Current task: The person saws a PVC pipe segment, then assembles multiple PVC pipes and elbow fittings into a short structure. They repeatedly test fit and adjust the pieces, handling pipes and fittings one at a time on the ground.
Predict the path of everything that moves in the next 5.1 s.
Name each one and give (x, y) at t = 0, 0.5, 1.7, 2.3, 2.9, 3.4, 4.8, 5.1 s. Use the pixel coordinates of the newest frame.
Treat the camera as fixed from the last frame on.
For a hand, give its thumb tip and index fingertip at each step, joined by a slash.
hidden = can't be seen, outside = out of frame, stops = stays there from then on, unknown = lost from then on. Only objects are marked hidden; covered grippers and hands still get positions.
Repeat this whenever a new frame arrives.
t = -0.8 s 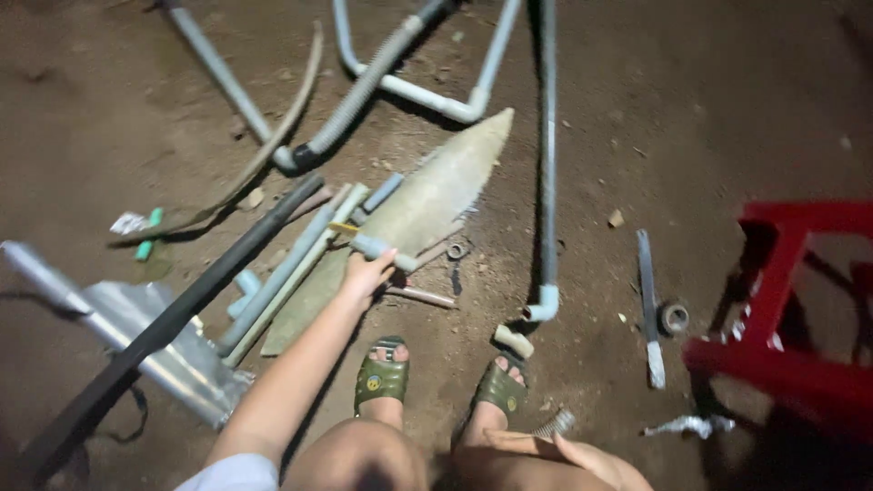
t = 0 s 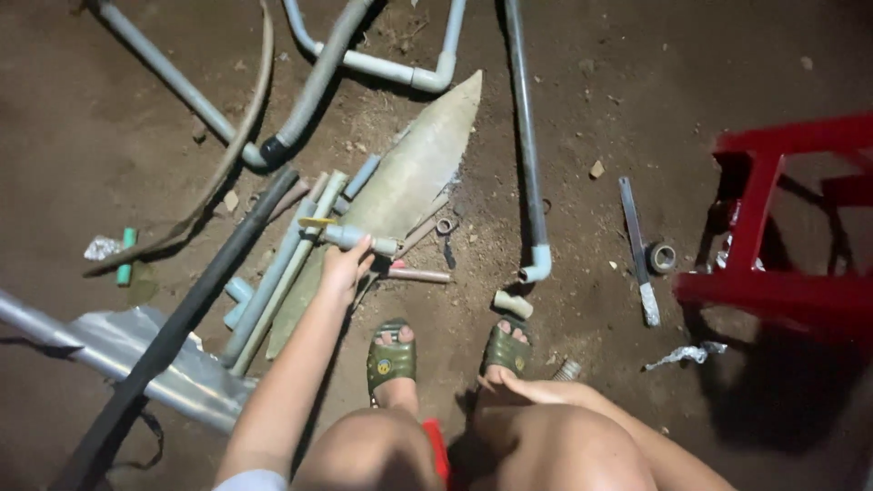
gray PVC valve fitting: (355, 239) (344, 240) (347, 239) (361, 231) (378, 240) (362, 227) (204, 259) (228, 268)
hacksaw blade with taped handle: (637, 251) (637, 251) (637, 251) (628, 223) (600, 225) (602, 227) (674, 227) (699, 231)
left hand: (365, 238)/(354, 242) (362, 238)/(345, 246) (358, 232)/(348, 240) (366, 227)/(359, 235) (380, 229)/(373, 242) (359, 218)/(358, 231) (217, 274)/(181, 273) (295, 251)/(291, 251)
right hand: (514, 384)/(488, 374) (505, 386)/(487, 384) (617, 237)/(577, 245) (608, 282)/(627, 272) (619, 273)/(638, 268) (616, 282)/(632, 285) (658, 290)/(660, 295) (666, 288)/(661, 290)

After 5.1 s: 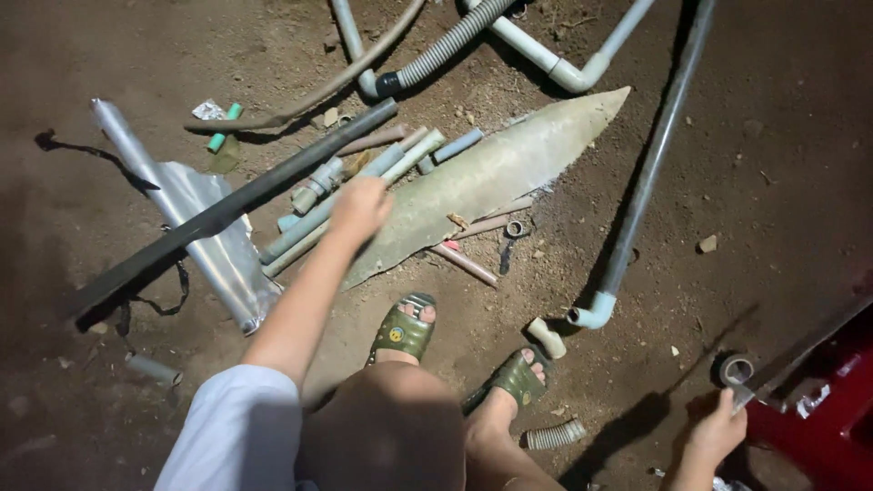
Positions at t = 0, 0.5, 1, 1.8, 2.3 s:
hacksaw blade with taped handle: (798, 355) (745, 305) (735, 291) (701, 262) (680, 166)
blue-gray PVC pipe segment: (316, 215) (334, 210) (345, 157) (351, 143) (351, 143)
pale green PVC pipe segment: (352, 205) (352, 205) (352, 205) (447, 158) (448, 194)
left hand: (384, 194)/(380, 193) (364, 195)/(347, 173) (357, 172)/(358, 159) (439, 182)/(436, 143) (474, 199)/(480, 170)
right hand: (731, 394)/(722, 393) (689, 364)/(676, 371) (685, 359)/(673, 368) (667, 332)/(663, 336) (653, 225)/(662, 212)

